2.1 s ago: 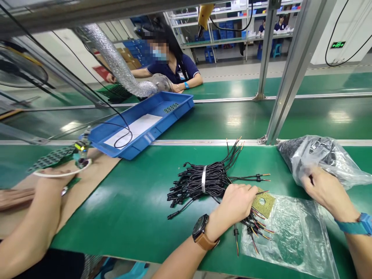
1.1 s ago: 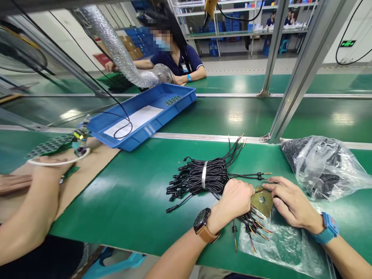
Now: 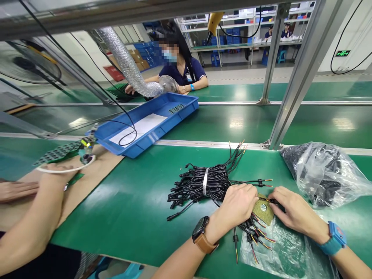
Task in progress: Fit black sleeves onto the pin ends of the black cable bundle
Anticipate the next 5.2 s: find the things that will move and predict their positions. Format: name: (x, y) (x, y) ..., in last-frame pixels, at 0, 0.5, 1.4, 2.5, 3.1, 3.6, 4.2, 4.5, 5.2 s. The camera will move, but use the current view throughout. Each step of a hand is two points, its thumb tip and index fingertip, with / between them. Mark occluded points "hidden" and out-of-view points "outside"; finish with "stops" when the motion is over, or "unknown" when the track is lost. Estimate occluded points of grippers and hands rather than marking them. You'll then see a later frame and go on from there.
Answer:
black cable with pin end: (260, 198) (222, 209) (221, 208) (222, 207) (220, 206) (221, 207) (220, 206) stops
left hand: (256, 198)/(252, 201) (267, 207)/(265, 204) (265, 204)/(268, 201) (263, 200)/(265, 202) (263, 200)/(265, 204) (263, 201)/(266, 205) (262, 200)/(264, 204) (263, 202)/(265, 200) (261, 201)/(261, 205)
right hand: (272, 203)/(270, 205) (268, 205)/(269, 207) (269, 203)/(264, 200) (268, 203)/(264, 199) (270, 204)/(262, 197) (271, 205)/(267, 202) (272, 206)/(265, 201) (271, 203)/(265, 197) (272, 202)/(268, 198)

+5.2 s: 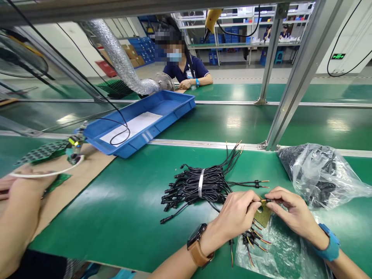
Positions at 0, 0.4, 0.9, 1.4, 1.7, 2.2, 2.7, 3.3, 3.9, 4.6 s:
small black sleeve: (267, 200) (262, 203) (262, 203) (260, 202) (260, 203) (259, 203) (259, 203) (260, 201) (259, 203) (260, 200)
left hand: (258, 203)/(258, 207) (255, 203)/(257, 209) (256, 201)/(256, 207) (254, 203)/(250, 214) (257, 201)/(254, 212) (254, 202)/(254, 209) (254, 203)/(252, 211) (255, 200)/(255, 207) (252, 202)/(254, 208) (255, 201)/(256, 204)
right hand: (269, 204)/(265, 200) (266, 208)/(259, 203) (266, 207)/(261, 204) (264, 210)/(256, 210) (264, 209)/(258, 207) (262, 209)/(258, 208) (262, 209)/(258, 208) (264, 206)/(259, 204) (261, 206)/(259, 209) (265, 205)/(261, 203)

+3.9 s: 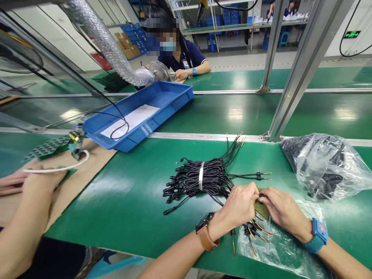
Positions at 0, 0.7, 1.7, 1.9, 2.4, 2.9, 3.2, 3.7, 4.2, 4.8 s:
black cable with pin end: (217, 201) (215, 199) (216, 199) (214, 199) (216, 200) (216, 200) (216, 200) (216, 199) (216, 200) (245, 221)
left hand: (253, 195)/(255, 200) (256, 193)/(257, 197) (256, 193)/(256, 199) (254, 193)/(254, 199) (254, 195)/(254, 201) (253, 196)/(253, 201) (255, 193)/(255, 200) (253, 195)/(254, 201) (252, 197)/(254, 202) (252, 214)/(256, 220)
right hand: (262, 199)/(260, 201) (266, 197)/(262, 195) (263, 199)/(260, 197) (263, 200)/(261, 200) (263, 199)/(261, 201) (261, 199)/(260, 203) (263, 198)/(259, 195) (263, 199)/(260, 200) (260, 199)/(258, 201) (313, 186)/(306, 184)

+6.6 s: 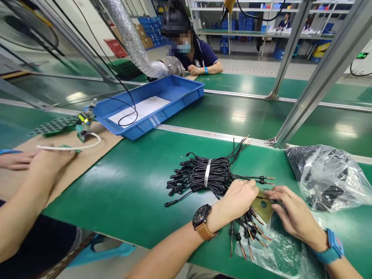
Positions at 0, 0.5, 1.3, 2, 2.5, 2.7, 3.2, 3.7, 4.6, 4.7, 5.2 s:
black cable with pin end: (260, 197) (257, 196) (257, 196) (220, 199) (221, 200) (222, 199) (261, 191) (220, 198) (261, 194) (263, 196) (219, 198)
small black sleeve: (273, 201) (265, 203) (264, 203) (279, 190) (273, 196) (273, 196) (274, 193) (268, 196) (267, 197) (267, 196) (263, 198)
left hand: (250, 193)/(251, 199) (252, 194)/(253, 196) (252, 194)/(250, 196) (271, 209)/(271, 206) (268, 195)/(270, 200) (269, 196)/(269, 201) (262, 194)/(266, 191) (263, 194)/(264, 198) (260, 195)/(262, 198) (259, 194)/(260, 198) (256, 197)/(258, 203)
right hand: (275, 205)/(270, 201) (269, 207)/(265, 205) (271, 206)/(265, 202) (280, 191)/(277, 187) (277, 197)/(270, 195) (276, 198)/(270, 195) (276, 197)/(272, 193) (271, 200)/(267, 197) (269, 202)/(267, 200) (268, 201)/(269, 201) (266, 203)/(265, 204)

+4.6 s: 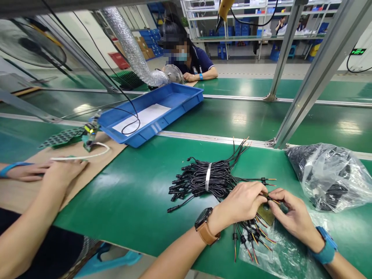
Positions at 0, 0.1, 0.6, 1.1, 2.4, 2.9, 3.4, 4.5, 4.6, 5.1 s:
black cable with pin end: (263, 195) (265, 197) (221, 201) (263, 195) (263, 198) hidden hidden hidden hidden hidden
black cable with pin end: hidden hidden hidden hidden hidden hidden (239, 153) (261, 196) stops
small black sleeve: hidden hidden hidden hidden hidden hidden hidden (268, 203) (278, 199) (272, 198)
left hand: (262, 196)/(264, 199) (261, 195)/(262, 199) (258, 198)/(260, 204) (258, 193)/(259, 198) (258, 195)/(259, 202) (249, 184)/(255, 182) (241, 163)/(242, 163) (254, 195)/(253, 200) stops
right hand: (271, 203)/(269, 201) (271, 202)/(271, 202) (268, 205)/(267, 205) (270, 201)/(270, 201) (266, 202)/(263, 203) (311, 187)/(311, 190) (309, 186)/(310, 189) (275, 205)/(268, 202) (277, 203)/(270, 199) (276, 202)/(270, 202)

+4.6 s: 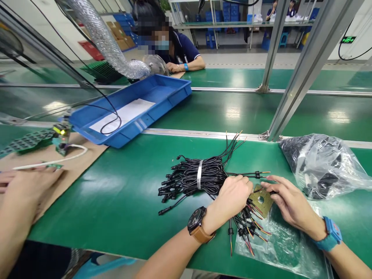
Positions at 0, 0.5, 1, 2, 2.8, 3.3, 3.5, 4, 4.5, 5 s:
black cable with pin end: (256, 191) (256, 191) (258, 191) (216, 200) (216, 200) (216, 200) (216, 200) (258, 188) (214, 198) (259, 191)
small black sleeve: (271, 192) (266, 191) (274, 183) (277, 185) (272, 193) (271, 194) (271, 195) (269, 189) (262, 194) (263, 192)
left hand: (249, 189)/(247, 194) (251, 191)/(248, 192) (252, 188)/(246, 193) (267, 198)/(269, 196) (265, 195)/(265, 200) (264, 193)/(263, 198) (264, 192)/(263, 196) (258, 192)/(259, 191) (254, 193)/(253, 201) (255, 191)/(256, 194)
right hand: (271, 197)/(264, 193) (270, 195)/(264, 196) (278, 186)/(273, 186) (278, 185)/(273, 182) (274, 195)/(270, 192) (273, 197)/(268, 195) (273, 197)/(267, 195) (271, 193)/(268, 189) (267, 198)/(261, 200) (267, 197)/(264, 195)

